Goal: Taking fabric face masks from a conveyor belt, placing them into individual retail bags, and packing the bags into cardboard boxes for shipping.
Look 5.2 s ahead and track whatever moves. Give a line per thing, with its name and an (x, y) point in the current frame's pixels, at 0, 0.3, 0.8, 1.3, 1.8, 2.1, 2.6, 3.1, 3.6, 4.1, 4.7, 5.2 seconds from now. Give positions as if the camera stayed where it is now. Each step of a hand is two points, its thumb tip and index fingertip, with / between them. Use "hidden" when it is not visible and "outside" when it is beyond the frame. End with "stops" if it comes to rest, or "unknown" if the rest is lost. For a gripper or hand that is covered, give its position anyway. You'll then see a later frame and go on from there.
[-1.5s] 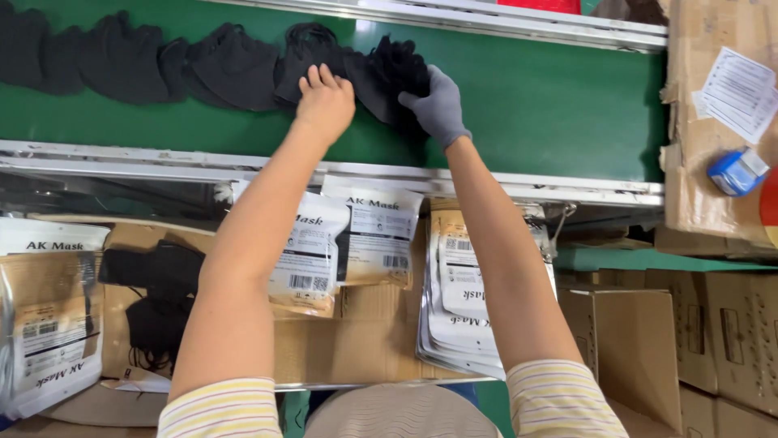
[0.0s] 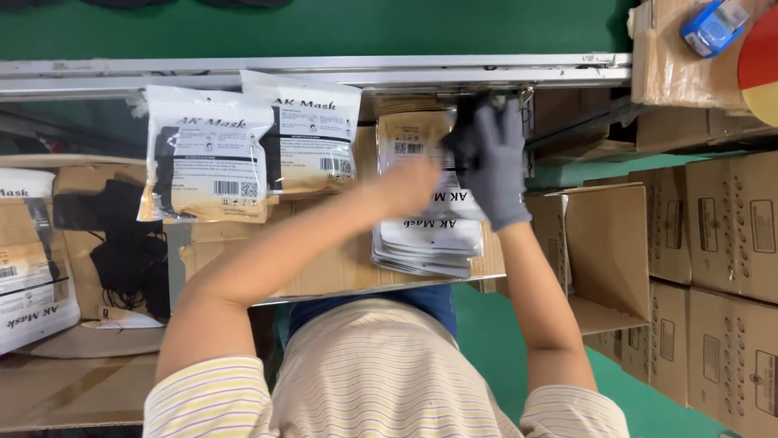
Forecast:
bunch of black fabric masks: (468, 134) (462, 158) (463, 205) (463, 189) hidden hidden hidden hidden hidden hidden hidden hidden
AK Mask retail bag: (423, 164) (423, 164) (416, 136) (445, 194) (387, 240) (398, 222) (314, 100) (278, 98) (269, 99) (265, 111) stops
filled AK Mask retail bag: (207, 155) (207, 155) (207, 155) (207, 155) (207, 155) (207, 155) (211, 137) (196, 129) (189, 118) (178, 114) stops
left hand: (431, 188)/(432, 145) (434, 204)/(436, 200) (442, 168)/(440, 166) (463, 239)/(469, 211) (427, 240)/(428, 235) (426, 195)/(416, 186) (251, 106)/(193, 44) (204, 71)/(173, 55) (190, 78)/(156, 46) outside outside outside
right hand: (470, 160)/(479, 119) (458, 183)/(455, 151) (467, 206)/(461, 188) (465, 227)/(460, 208) (424, 251)/(430, 233) (411, 199)/(411, 190) (328, 136)/(334, 86) (272, 172)/(269, 87) (297, 154)/(276, 81) outside outside outside

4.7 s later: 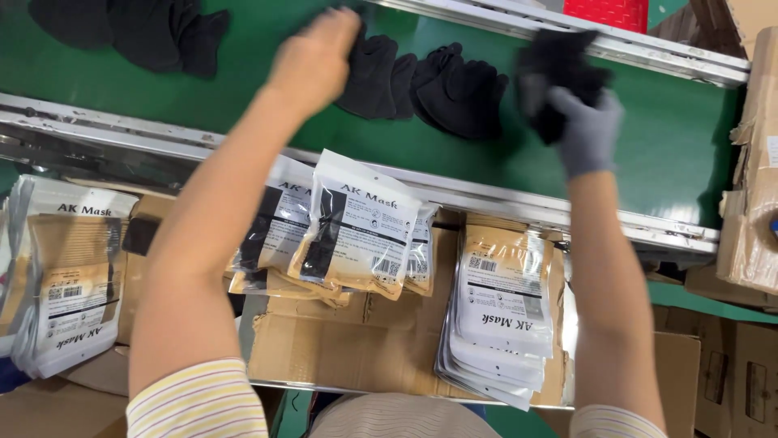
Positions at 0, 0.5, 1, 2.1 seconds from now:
bunch of black fabric masks: (559, 80) (468, 117) (640, 399) (582, 360)
left hand: (336, 61)/(344, 20) (387, 99)/(402, 61) (582, 319)/(555, 240) (501, 358)/(508, 347)
right hand: (557, 92)/(568, 75) (468, 115)/(486, 87) (548, 309)/(612, 282) (551, 329)/(566, 302)

